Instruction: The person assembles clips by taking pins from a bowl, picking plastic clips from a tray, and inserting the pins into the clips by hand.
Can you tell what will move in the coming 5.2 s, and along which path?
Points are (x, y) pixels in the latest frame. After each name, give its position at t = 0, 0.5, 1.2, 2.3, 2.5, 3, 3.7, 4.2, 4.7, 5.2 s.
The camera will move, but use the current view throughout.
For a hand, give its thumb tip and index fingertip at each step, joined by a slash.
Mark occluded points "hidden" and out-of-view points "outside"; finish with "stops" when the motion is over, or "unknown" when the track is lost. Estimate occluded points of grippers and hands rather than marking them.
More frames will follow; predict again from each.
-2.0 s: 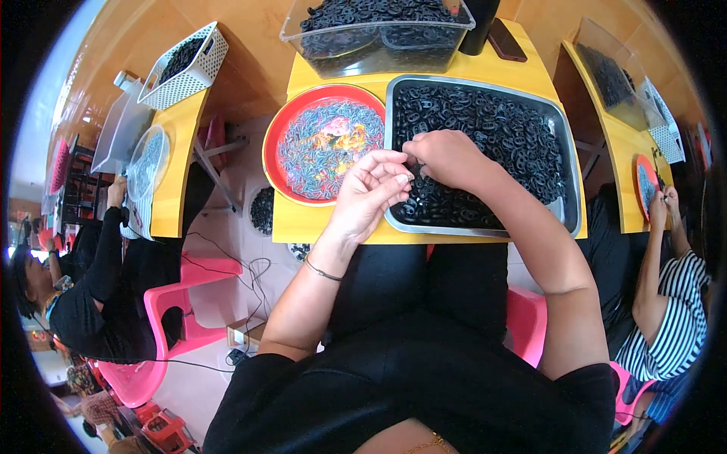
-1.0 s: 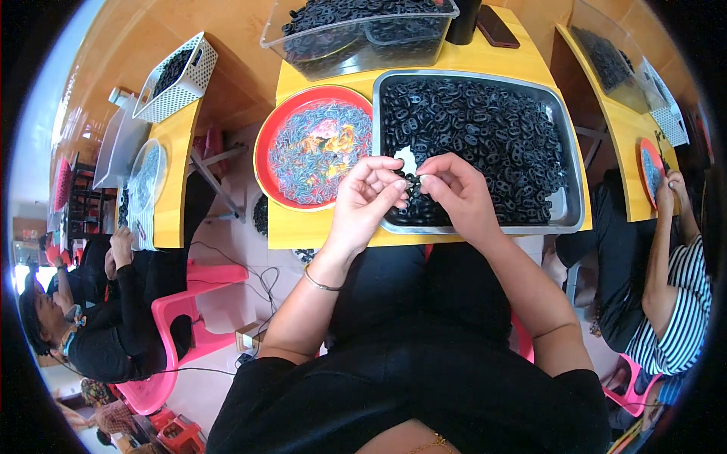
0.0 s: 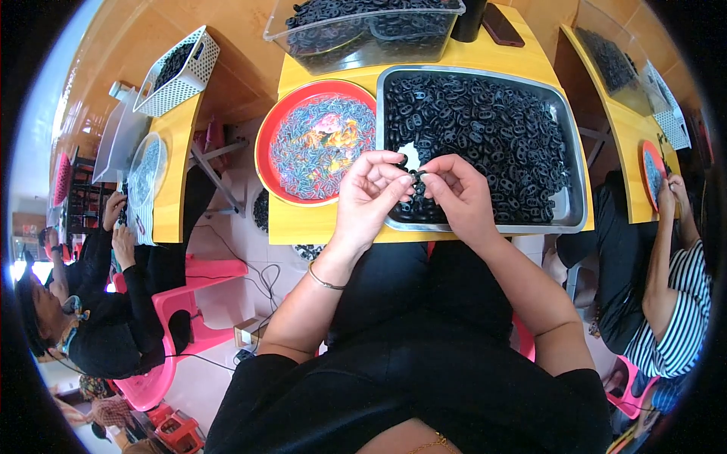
black plastic clip piece: (417, 177) (418, 178) (419, 178) (417, 177) (418, 179) (417, 173) (450, 162) (434, 177) (424, 185) (444, 175)
right hand: (430, 177)/(427, 170) (427, 181)/(428, 177) (430, 175)/(427, 165) (429, 174)/(428, 171) (428, 176)/(428, 175) (435, 171)/(428, 163) (460, 158)/(452, 146) (445, 181)/(440, 168) (438, 192)/(435, 179) (452, 180)/(450, 161)

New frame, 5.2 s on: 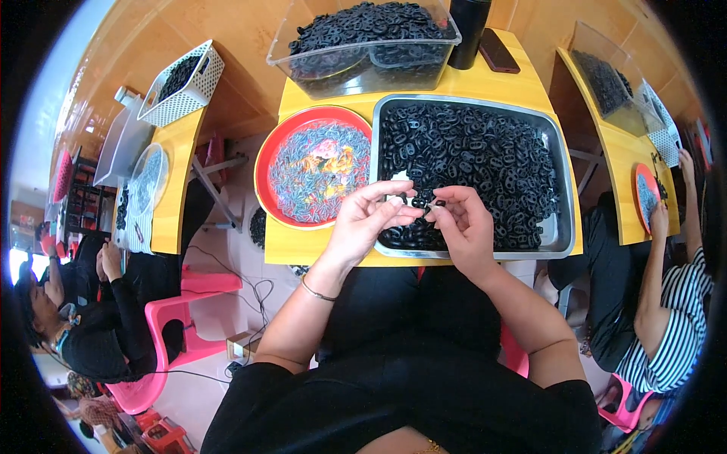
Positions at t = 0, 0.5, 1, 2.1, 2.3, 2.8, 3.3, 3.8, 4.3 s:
black plastic clip piece: (433, 203) (425, 206) (424, 208) (420, 209) (420, 210) (420, 211) (422, 213) (423, 214) (418, 225)
black plastic clip frame: (413, 201) (406, 202) (412, 204) (414, 207) (415, 207) (417, 208) (418, 211) (421, 213) (417, 225)
left hand: (401, 195)/(410, 180) (402, 200)/(408, 186) (404, 204)/(407, 187) (408, 210)/(409, 193) (411, 213)/(411, 195) unknown
right hand: (440, 208)/(439, 190) (436, 211)/(435, 198) (433, 212)/(432, 199) (429, 213)/(432, 202) (427, 217)/(431, 204) (428, 216)/(433, 206) (427, 219)/(433, 210) (428, 220)/(434, 213) (415, 239)/(415, 207)

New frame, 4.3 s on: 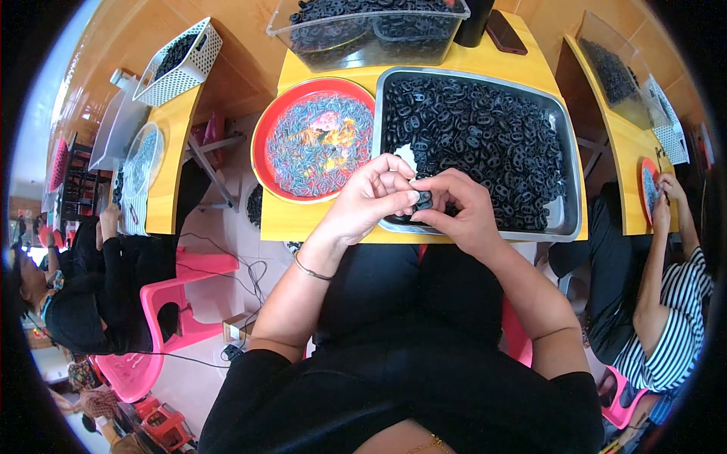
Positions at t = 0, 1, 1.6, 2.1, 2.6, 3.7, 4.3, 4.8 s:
black plastic clip piece: (423, 200) (423, 200) outside hidden hidden hidden hidden hidden
black plastic clip frame: (421, 200) (422, 200) outside hidden hidden hidden hidden hidden
small metal pin: hidden hidden hidden hidden hidden hidden (388, 148) (396, 165)
left hand: (416, 190)/(413, 174) (414, 193)/(410, 171) outside (309, 120)/(311, 116) (316, 133)/(318, 128) (323, 128)/(327, 125) (382, 145)/(379, 137) (390, 167)/(395, 155)
right hand: (420, 214)/(420, 181) (419, 212)/(420, 187) (429, 195)/(430, 166) (432, 197)/(423, 198) (431, 198)/(423, 198) (426, 201)/(424, 199) (438, 178)/(433, 170) (432, 184)/(426, 174)

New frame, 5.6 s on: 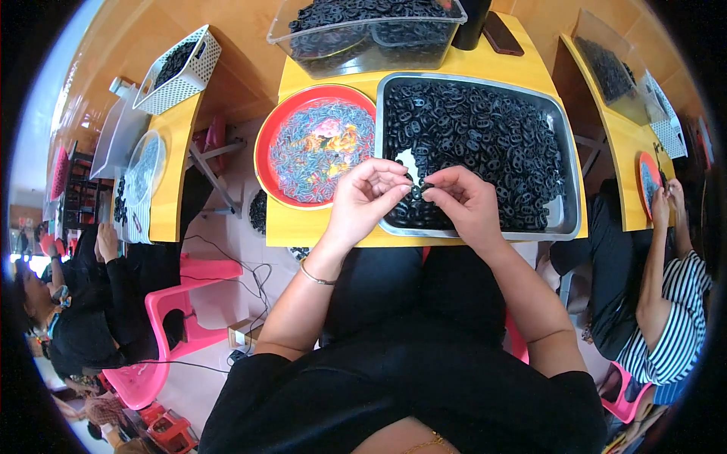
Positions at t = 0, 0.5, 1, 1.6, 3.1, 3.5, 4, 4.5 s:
small metal pin: (411, 183) (414, 186) (416, 190) (415, 186) (433, 176) (434, 175) (432, 172) hidden
black plastic clip piece: (426, 186) (420, 188) (421, 191) (420, 186) (436, 174) stops
left hand: (408, 187)/(407, 167) (410, 189)/(409, 168) (413, 192)/(410, 170) (410, 185)/(409, 179) (406, 187)/(409, 183) (404, 189)/(409, 182) (410, 184)/(414, 176) (405, 176)/(408, 161)
right hand: (432, 190)/(429, 178) (431, 191)/(427, 179) (430, 195)/(427, 183) (432, 191)/(428, 176) (443, 176)/(441, 163) stops

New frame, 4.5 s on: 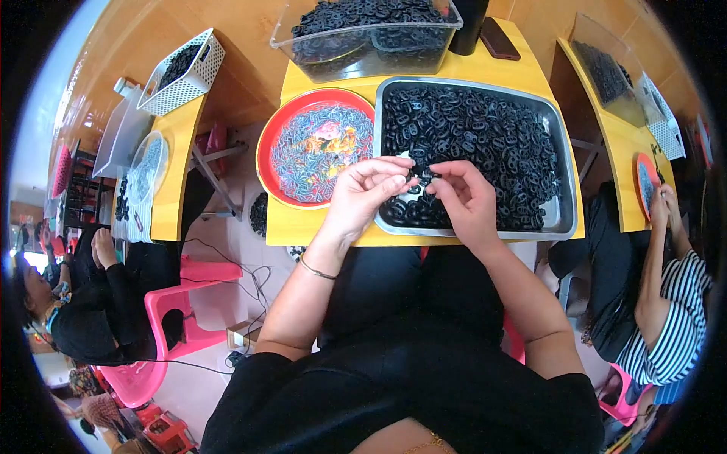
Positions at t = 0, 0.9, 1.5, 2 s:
left hand: (403, 176)/(406, 162) (410, 186)/(410, 168) (412, 190)/(413, 176) (413, 190)/(415, 177)
right hand: (442, 180)/(437, 166) (434, 188)/(433, 176) (430, 191)/(433, 180) (432, 191)/(436, 181)

